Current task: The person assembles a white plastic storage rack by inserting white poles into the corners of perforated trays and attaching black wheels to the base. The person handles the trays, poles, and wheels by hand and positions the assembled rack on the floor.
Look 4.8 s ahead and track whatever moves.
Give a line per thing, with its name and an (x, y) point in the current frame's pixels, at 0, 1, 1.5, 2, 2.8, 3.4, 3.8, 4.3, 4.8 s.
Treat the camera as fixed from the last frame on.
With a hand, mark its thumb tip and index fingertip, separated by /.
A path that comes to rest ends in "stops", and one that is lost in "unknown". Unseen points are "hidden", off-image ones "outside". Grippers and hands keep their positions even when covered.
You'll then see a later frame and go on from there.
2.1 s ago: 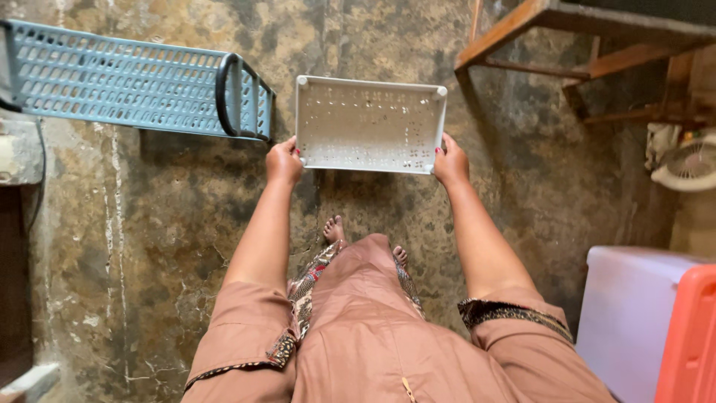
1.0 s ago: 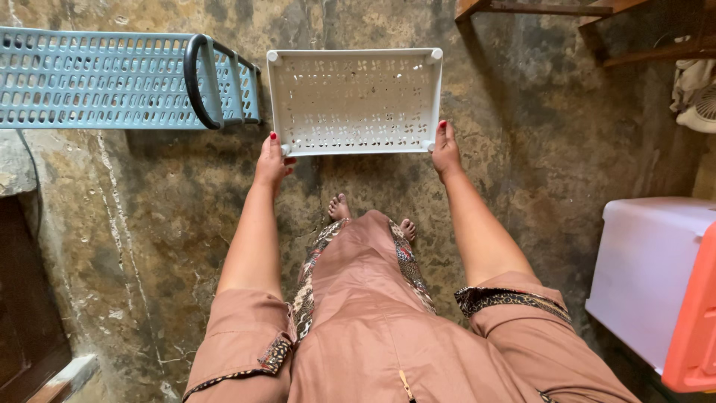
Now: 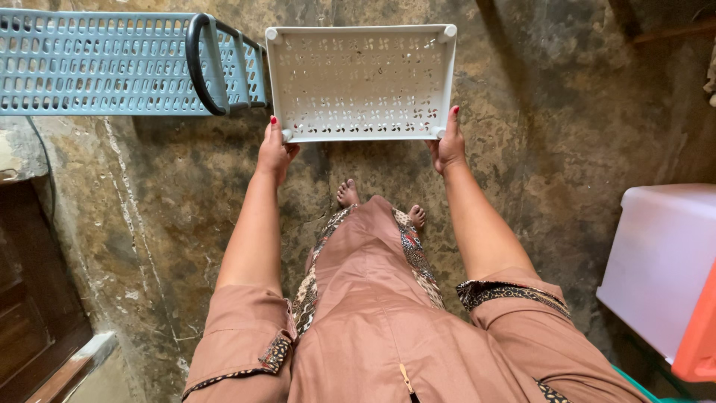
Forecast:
white perforated tray: (361, 85) (356, 85) (353, 84) (359, 83) (353, 97) (348, 97) (348, 98) (349, 97) (351, 93)
left hand: (272, 120)/(280, 117) (269, 122)/(282, 120) (269, 123)/(282, 121) (272, 124)/(284, 124) (261, 109)/(268, 119) (249, 40)/(258, 48) (251, 43)/(259, 42) (248, 42)/(259, 41) (248, 35)/(263, 48)
right hand: (457, 110)/(437, 110) (450, 110)/(431, 128) (441, 117)/(430, 121) (441, 114)/(429, 128) (446, 104)/(445, 105) (438, 36)/(426, 39) (435, 39)/(422, 39) (436, 32)/(421, 35) (441, 29)/(427, 31)

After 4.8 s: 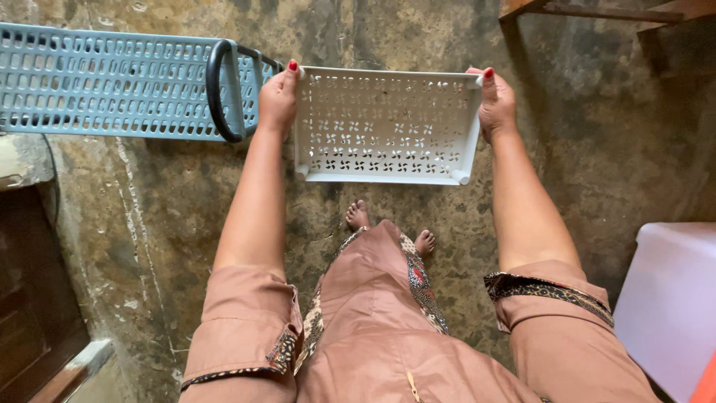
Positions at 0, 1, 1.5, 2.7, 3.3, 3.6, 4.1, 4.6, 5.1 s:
white perforated tray: (387, 125) (390, 119) (383, 118) (376, 137) (375, 151) stops
left hand: (292, 65)/(303, 77) (299, 63)/(302, 64) (289, 67)/(292, 72) (290, 195)/(264, 173) (301, 177)/(268, 137) (301, 211)/(258, 171) (314, 332)/(272, 302) (310, 362)/(269, 332) (282, 320)/(245, 286)
right hand: (491, 72)/(471, 71) (492, 59)/(469, 66) (481, 66)/(472, 75) (456, 201)/(472, 182) (434, 181)/(455, 145) (433, 217)/(457, 177) (453, 304)/(480, 270) (465, 348)/(495, 317) (430, 305)/(458, 271)

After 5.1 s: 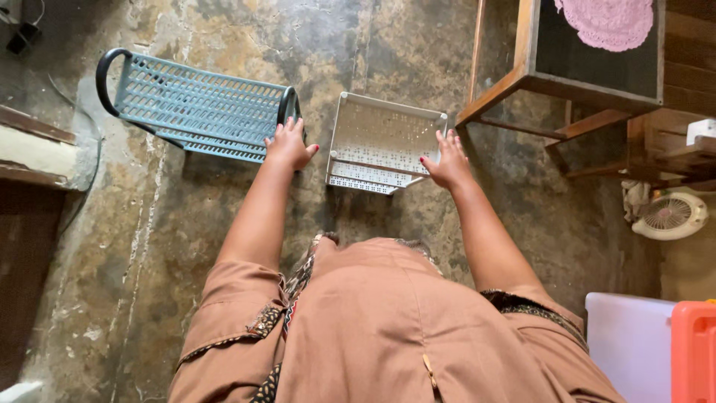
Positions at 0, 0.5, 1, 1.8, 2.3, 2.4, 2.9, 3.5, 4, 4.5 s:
white perforated tray: (387, 135) (387, 135) (377, 130) (378, 120) (373, 98) (373, 99) (372, 90) (381, 85) (382, 78) (400, 67)
left hand: (318, 148)/(298, 117) (315, 171)/(296, 147) (317, 165)/(305, 147) (312, 137)/(314, 136) (318, 66)/(319, 54) (319, 69)/(319, 61) (316, 68)/(317, 70) (415, 42)/(408, 39) (444, 65)/(426, 71) (460, 74)/(457, 61)
right hand: (422, 161)/(441, 131) (369, 166)/(376, 139) (313, 150)/(304, 130) (312, 122)/(305, 114) (323, 50)/(320, 41) (329, 49)/(319, 44) (326, 40)/(319, 39) (435, 88)/(430, 91) (416, 89)/(413, 89) (440, 110)/(436, 118)

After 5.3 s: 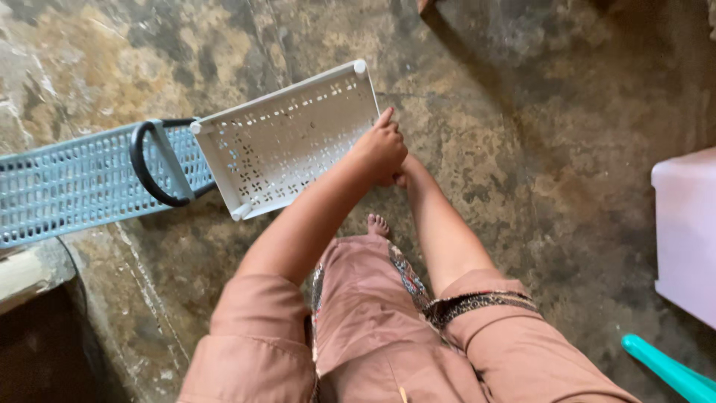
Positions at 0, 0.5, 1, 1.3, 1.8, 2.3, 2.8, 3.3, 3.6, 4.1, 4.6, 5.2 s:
white perforated tray: (291, 140) (275, 144) (272, 146) (261, 144) (278, 145) (404, 186) (444, 170) (434, 148) (431, 151) (428, 150) stops
white wheeled rack: (276, 156) (276, 156) (276, 156) (276, 156) (276, 156) (276, 156) (276, 156) (276, 156) (276, 156) (276, 156) (289, 140) (283, 127)
white plastic pole: hidden hidden hidden hidden hidden hidden (362, 176) (362, 176) (362, 176) (362, 176) (362, 176) (380, 175)
left hand: (392, 177)/(389, 158) (364, 190)/(360, 174) (209, 183)/(222, 189) (190, 180)/(198, 183) (185, 168)/(206, 171) (309, 181)/(308, 169) (387, 161)/(371, 142) (415, 169)/(409, 151) (414, 167)/(412, 151) (409, 167)/(403, 149) (366, 199)/(352, 178) (359, 188)/(357, 169)
right hand: (376, 144)/(372, 158) (359, 117)/(362, 112) (355, 114)/(355, 116) (357, 113)/(365, 117) (381, 122)/(380, 124) (489, 199)/(483, 193) (490, 210)/(483, 207) (449, 187)/(448, 186) (441, 178)/(441, 180) (437, 176)/(438, 169) (379, 191)/(387, 177) (370, 190)/(369, 189)

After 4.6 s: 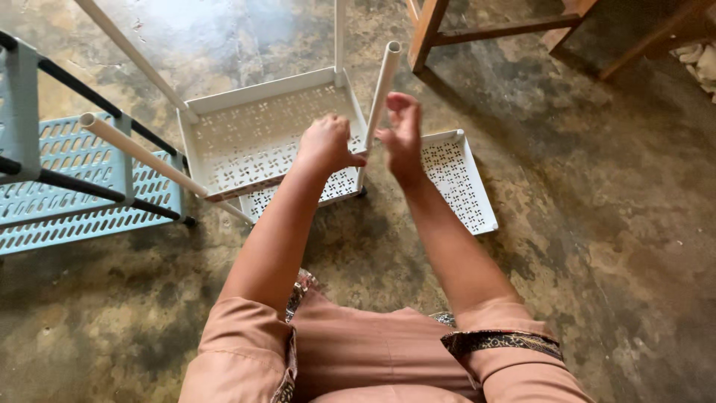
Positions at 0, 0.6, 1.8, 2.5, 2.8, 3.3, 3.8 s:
white wheeled rack: (274, 140) (271, 132) (272, 128) (285, 141) (283, 133) (277, 126) (284, 125)
white plastic pole: (380, 95) (378, 78) hidden hidden hidden hidden hidden
white plastic pole: (339, 39) (339, 39) (339, 39) (338, 3) outside (449, 100) (432, 178)
left hand: (363, 164)/(343, 134) (354, 162)/(353, 141) (369, 162)/(358, 133) (326, 159)/(297, 106) (316, 163)/(294, 101) (317, 153)/(296, 96) (304, 144)/(282, 108)
right hand: (381, 125)/(391, 104) (363, 88)/(364, 115) (425, 190)/(423, 180) (319, 38)/(351, 23) (337, 24)/(339, 11) (442, 119)/(455, 109) (427, 180)/(435, 171)

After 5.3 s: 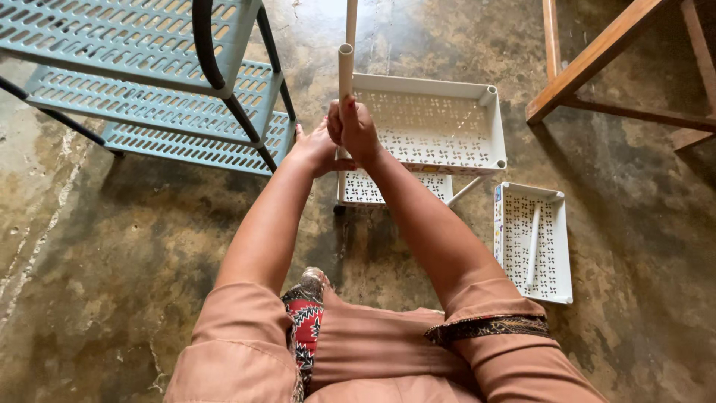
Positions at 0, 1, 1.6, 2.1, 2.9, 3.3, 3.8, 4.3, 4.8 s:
white wheeled rack: (420, 132) (424, 143) (410, 146) (410, 146) (415, 150) (415, 157) (417, 153) (400, 157) (395, 144)
white plastic pole: (346, 98) (376, 63) (555, 208) (515, 248) stops
white plastic pole: (351, 22) (351, 22) (351, 22) (351, 22) (346, 22) (352, 19) (347, 15) (437, 44) (531, 228)
left hand: (355, 174)/(351, 132) (361, 171)/(343, 139) (382, 130)/(366, 109) (366, 118)/(356, 124) (353, 100)/(352, 78) (352, 108)/(352, 83) (359, 107)/(357, 99) (346, 112)/(347, 87) (330, 98)/(324, 80)
right hand: (355, 100)/(340, 131) (414, 33)/(382, 77) (544, 220)/(562, 205) (509, 242)/(517, 234) (340, 57)/(349, 54) (353, 43)/(355, 67) (346, 45)/(352, 57) (457, 22)/(453, 21) (526, 248)/(538, 232)

